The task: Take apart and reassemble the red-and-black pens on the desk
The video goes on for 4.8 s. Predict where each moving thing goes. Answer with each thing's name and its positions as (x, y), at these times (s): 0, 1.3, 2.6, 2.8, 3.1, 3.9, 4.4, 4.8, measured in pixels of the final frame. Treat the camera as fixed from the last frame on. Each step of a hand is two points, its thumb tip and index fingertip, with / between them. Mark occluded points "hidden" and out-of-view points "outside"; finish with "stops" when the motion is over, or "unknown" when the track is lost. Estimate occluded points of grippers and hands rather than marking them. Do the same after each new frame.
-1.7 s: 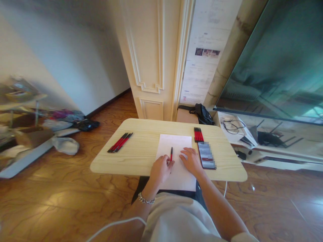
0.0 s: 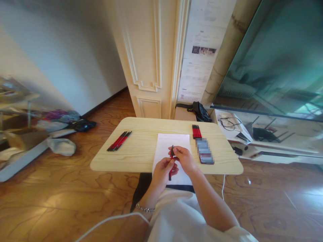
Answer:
red pen barrel: (171, 168) (173, 174) (171, 173) (171, 174) (171, 174) (167, 176) (157, 174) (160, 175)
black pen grip and tip: (172, 151) (175, 154) (174, 155) (174, 154) (173, 154) (176, 142) (165, 153) (165, 152)
thin pen ink refill: hidden hidden hidden hidden hidden (170, 157) (157, 155) (161, 154)
left hand: (174, 160)/(175, 162) (175, 162)/(178, 165) (176, 163)/(178, 162) (175, 163)/(177, 163) (175, 163)/(177, 162) (171, 164)/(172, 162) (160, 160)/(161, 157) (163, 160)/(165, 158)
right hand: (175, 148)/(170, 149) (178, 148)/(172, 150) (176, 149)/(173, 150) (176, 149)/(171, 150) (175, 151)/(172, 150) (176, 138)/(175, 140) (165, 149)/(166, 150) (165, 147)/(165, 151)

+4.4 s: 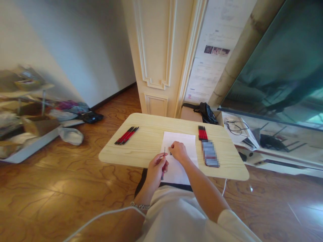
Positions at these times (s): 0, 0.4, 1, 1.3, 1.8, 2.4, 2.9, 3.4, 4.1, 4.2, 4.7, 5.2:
red pen barrel: (163, 171) (166, 172) (167, 173) (167, 173) (168, 173) (169, 174) (170, 175) (174, 170) (177, 174) stops
thin pen ink refill: (165, 153) (168, 152) (170, 154) (169, 154) (171, 155) (182, 146) (179, 150) stops
left hand: (166, 158)/(167, 155) (170, 158)/(171, 156) (172, 160)/(173, 157) (171, 160)/(172, 157) (173, 160)/(175, 158) (178, 163)/(179, 161) (174, 162)/(176, 157) (179, 161)/(174, 160) (182, 161)/(178, 162) stops
right hand: (170, 147)/(172, 149) (172, 145)/(171, 149) (178, 145)/(178, 150) (178, 148)/(179, 149) (178, 147)/(177, 151) (183, 143)/(182, 146) (178, 147)/(181, 149) (180, 156)/(175, 158) (182, 158)/(178, 160) (183, 158)/(178, 160) (183, 160)/(179, 163) (183, 148)/(183, 150)

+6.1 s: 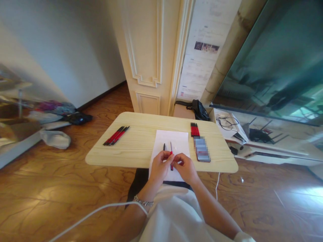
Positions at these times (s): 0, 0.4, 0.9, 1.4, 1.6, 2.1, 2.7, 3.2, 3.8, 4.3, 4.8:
red pen barrel: (172, 162) (182, 148) (181, 149) (181, 150) (181, 150) (181, 151) (176, 155) (170, 160) (167, 160) (170, 161) (167, 161)
left hand: (173, 156)/(172, 156) (171, 155)/(169, 154) (167, 156)/(166, 156) (166, 158)/(166, 160) (169, 161)/(168, 165) (168, 161)/(168, 164) (174, 161)/(172, 156) (173, 162)/(174, 159) (171, 161)/(172, 157) (174, 162)/(176, 159) (172, 162)/(173, 159)
right hand: (173, 163)/(173, 162) (182, 147)/(182, 148) (181, 148)/(181, 149) (187, 151)/(187, 153) (188, 156)/(187, 158) (180, 144)/(183, 147) (179, 150)/(178, 152) (178, 147)/(177, 150) (176, 146)/(174, 146) (175, 153)/(172, 151) (176, 147)/(174, 146)

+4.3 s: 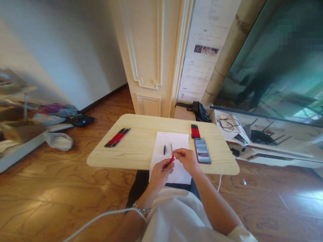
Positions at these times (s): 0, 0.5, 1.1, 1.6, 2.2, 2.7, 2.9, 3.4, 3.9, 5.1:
red pen barrel: (170, 162) (167, 162) (164, 162) (168, 162) (168, 163) (166, 163) (166, 163) (165, 163) (161, 162) (166, 163)
thin pen ink refill: (172, 149) (172, 149) (172, 144) (176, 145) (173, 152) (172, 152) (172, 152) (169, 152) (165, 151) (170, 152)
left hand: (174, 164)/(176, 161) (172, 163)/(173, 160) (169, 161)/(170, 159) (173, 163)/(174, 161) (172, 164)/(174, 163) (171, 164)/(173, 162) (171, 164)/(172, 162) (169, 164)/(171, 162) (167, 162)/(167, 160) (170, 164)/(171, 161)
right hand: (175, 154)/(173, 153) (176, 148)/(174, 148) (174, 144)/(174, 145) (177, 141)/(177, 140) (172, 152)/(172, 154) (172, 152)/(171, 155) (172, 152)/(171, 155) (171, 157)/(169, 155) (169, 148)/(170, 148) (173, 144)/(172, 144)

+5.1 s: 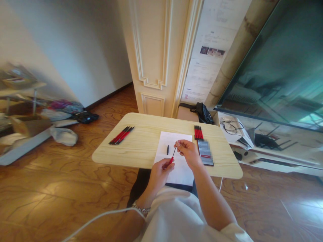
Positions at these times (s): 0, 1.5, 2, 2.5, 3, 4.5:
black pen grip and tip: (168, 150) (178, 142) (178, 143) (173, 152) (174, 154) (176, 155)
right hand: (178, 144)/(176, 145) (181, 137)/(180, 136) (181, 137)/(181, 136) (174, 147)/(174, 146) (177, 150)/(176, 149) (178, 148)/(177, 150)

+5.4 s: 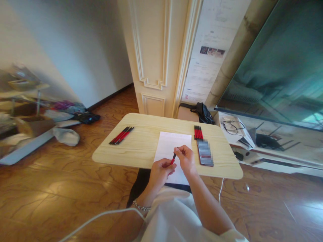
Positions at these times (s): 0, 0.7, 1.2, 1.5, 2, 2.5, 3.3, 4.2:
red pen barrel: (171, 164) (171, 163) (172, 163) (171, 163) (172, 155) (202, 148) (200, 145) (189, 143)
black pen grip and tip: (174, 156) (174, 156) (175, 155) (174, 156) (159, 146) (192, 158) (191, 154) (178, 144)
left hand: (176, 165)/(175, 165) (176, 164)/(175, 165) (177, 164)/(175, 164) (175, 164)/(174, 165) (171, 152)/(171, 152) (176, 162)/(174, 157) (169, 153)/(172, 150) (171, 153)/(173, 150)
right hand: (176, 148)/(177, 152) (177, 149)/(175, 153) (178, 149)/(175, 150) (176, 150)/(177, 154) (176, 161)/(177, 156) (212, 140)/(205, 141) (204, 135)/(199, 139) (180, 142)/(179, 144)

